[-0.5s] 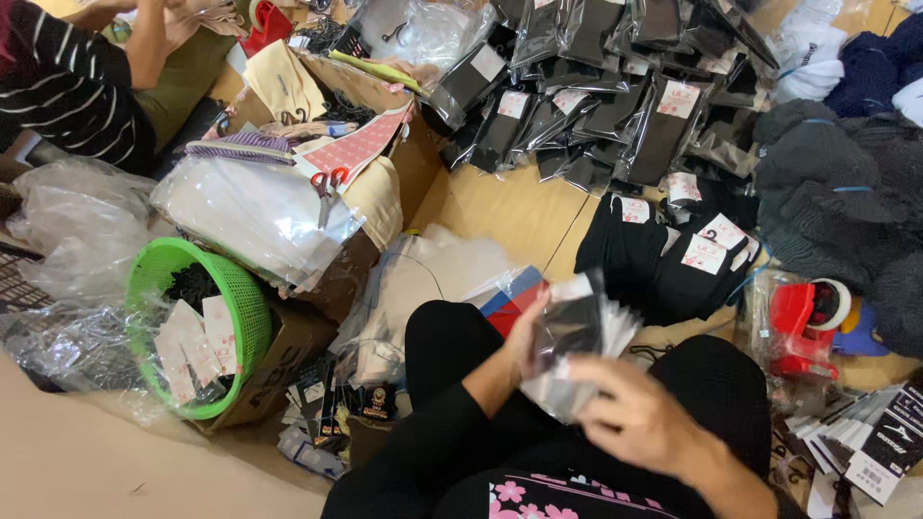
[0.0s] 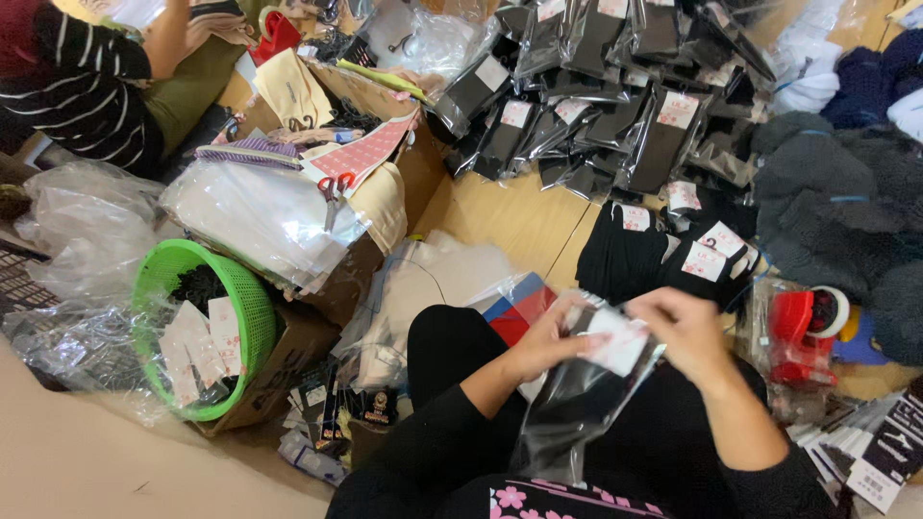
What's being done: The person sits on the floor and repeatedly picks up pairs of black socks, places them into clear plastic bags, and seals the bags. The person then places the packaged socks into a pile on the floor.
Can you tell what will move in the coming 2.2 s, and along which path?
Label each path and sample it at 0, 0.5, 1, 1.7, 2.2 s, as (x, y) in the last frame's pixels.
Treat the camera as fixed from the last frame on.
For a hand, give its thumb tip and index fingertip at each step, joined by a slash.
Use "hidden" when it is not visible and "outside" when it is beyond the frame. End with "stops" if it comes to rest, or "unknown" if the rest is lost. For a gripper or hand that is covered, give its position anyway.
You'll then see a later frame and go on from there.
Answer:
black socks in clear plastic bag: (588, 382) (609, 334) (633, 394) (622, 405) (628, 404)
left hand: (607, 346)/(601, 310) (581, 314)/(593, 325) (605, 313)/(632, 311) (585, 329)/(601, 334) (617, 351)/(605, 339)
right hand: (633, 304)/(631, 305) (620, 361)/(605, 353) (665, 327)/(659, 311) (806, 356)/(812, 359) (768, 374)/(772, 370)

